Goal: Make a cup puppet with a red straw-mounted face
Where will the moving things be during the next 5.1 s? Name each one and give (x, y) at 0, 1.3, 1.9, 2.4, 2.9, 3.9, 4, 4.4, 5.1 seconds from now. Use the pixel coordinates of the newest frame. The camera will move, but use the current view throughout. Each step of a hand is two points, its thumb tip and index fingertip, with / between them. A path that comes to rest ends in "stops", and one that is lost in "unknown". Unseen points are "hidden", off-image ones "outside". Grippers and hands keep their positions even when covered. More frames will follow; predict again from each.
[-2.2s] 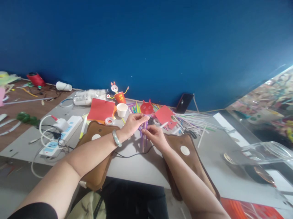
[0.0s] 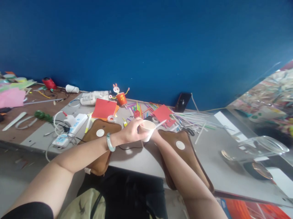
white paper cup: (146, 130) (133, 119) (130, 117) (126, 114) (130, 118) (137, 128) (139, 132) (139, 141) (138, 148)
left hand: (149, 134)/(145, 129) (139, 123)/(135, 116) (133, 114)/(133, 114) (128, 109)/(129, 111) (133, 113)/(134, 115) (142, 129)/(142, 128) (143, 132)/(143, 131) (143, 145)/(145, 141) (136, 156)/(142, 148)
right hand: (139, 127)/(140, 126) (145, 121)/(143, 122) (156, 121)/(155, 120) (173, 110)/(172, 109) (167, 125)/(165, 125) (197, 128)/(195, 127) (202, 137)/(200, 135) (187, 133)/(189, 133) (190, 134)/(190, 134)

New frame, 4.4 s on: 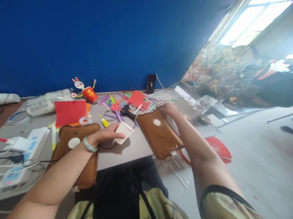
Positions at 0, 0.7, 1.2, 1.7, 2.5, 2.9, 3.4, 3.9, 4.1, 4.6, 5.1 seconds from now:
white paper cup: (123, 133) (123, 140) (122, 143) (121, 147) (120, 151) stops
stack of red and orange paper sheets: (71, 113) (71, 113) (71, 113) (71, 113) (71, 113) (71, 113) (71, 114) (47, 90) (42, 82) (58, 119) (58, 119)
cut red paper sheet: (136, 99) (136, 99) (136, 99) (136, 99) (136, 99) (136, 99) (136, 99) (136, 99) (136, 99) (136, 99) (142, 103)
left hand: (127, 136)/(128, 131) (123, 149)/(127, 139) (120, 152)/(125, 140) (118, 159)/(125, 148) (117, 160)/(126, 153) (117, 162)/(125, 152) (116, 162)/(124, 153) (116, 161)/(122, 154) (117, 161)/(122, 154) (116, 163)/(126, 152) (116, 163)/(126, 152)
right hand: (161, 110)/(162, 110) (163, 110)/(163, 110) (164, 110)/(164, 110) (149, 105)/(150, 105) (127, 119)/(125, 119) (102, 119)/(100, 116) (78, 110)/(82, 106) (59, 91)/(58, 85) (60, 82)/(64, 86) (94, 104)/(92, 102) (132, 96)/(134, 94)

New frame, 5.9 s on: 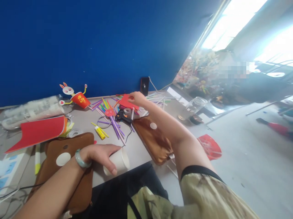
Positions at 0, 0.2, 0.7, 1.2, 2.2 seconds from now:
black-handled scissors: (158, 113) (158, 113) (158, 113) (154, 110) (156, 105)
right hand: (129, 101)/(128, 99) (149, 103)/(149, 101) (162, 114)/(163, 115) (156, 115)/(155, 113) (159, 110)/(159, 104)

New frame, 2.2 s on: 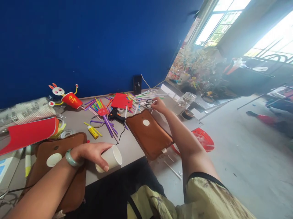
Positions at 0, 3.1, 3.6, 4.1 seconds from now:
white paper cup: (110, 159) (95, 137) (86, 138) (89, 114)
black-handled scissors: (149, 102) (149, 109) stops
left hand: (106, 172)/(114, 157) (100, 131)/(88, 128) (78, 131)/(88, 128) (85, 109)/(91, 108)

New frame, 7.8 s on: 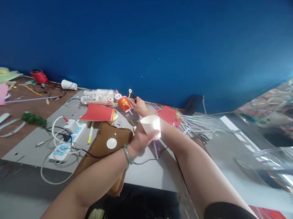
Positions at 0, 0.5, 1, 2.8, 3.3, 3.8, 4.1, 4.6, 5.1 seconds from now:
white paper cup: (151, 127) (138, 118) (141, 119) stops
small dark thread snips: (135, 101) (155, 128) (151, 131) (150, 133) (150, 132) (150, 131) (151, 132) (149, 131) (149, 130)
left hand: (159, 129)/(150, 120) (135, 110)/(144, 118) (138, 112)/(146, 118) (141, 115)/(146, 120) (143, 115)/(143, 117) (139, 113)/(145, 119) (140, 114)/(145, 118) (140, 115)/(145, 117) (142, 117)/(144, 118)
right hand: (129, 99)/(134, 102) (153, 131)/(157, 137) (150, 133)/(146, 133) (149, 135)/(145, 129) (150, 134)/(145, 130) (150, 134)/(145, 128) (150, 134)/(145, 129) (150, 135)/(146, 129) (155, 135)/(148, 128)

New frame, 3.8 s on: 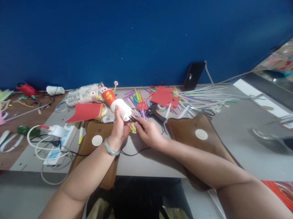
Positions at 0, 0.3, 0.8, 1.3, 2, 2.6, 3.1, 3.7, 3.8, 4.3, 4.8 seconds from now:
white paper cup: (121, 110) (123, 110) (123, 110) (125, 110) (130, 111) (142, 112) (141, 116) (126, 109) (124, 109) (127, 113) (132, 112)
small dark thread snips: (136, 120) (137, 121) (136, 120) (136, 119) (153, 109) (158, 103) (157, 112) (154, 108) (153, 108) (147, 109) (150, 104)
left hand: (118, 104)/(129, 108) (119, 104)/(130, 107) (119, 105)/(129, 106) (123, 107)/(128, 107) (136, 113)/(133, 104) (148, 126)/(132, 103) (147, 125)/(136, 107) (124, 103)/(131, 104) (122, 102)/(129, 103) (131, 110)/(131, 106) (138, 119)/(132, 104)
right hand: (135, 124)/(131, 118) (136, 124)/(130, 119) (138, 124)/(132, 118) (143, 123)/(135, 117) (146, 112)/(150, 113) (148, 110)/(154, 114) (138, 124)/(149, 115) (143, 112)/(150, 114) (143, 113)/(148, 114) (146, 114)/(149, 114) (150, 107)/(154, 108)

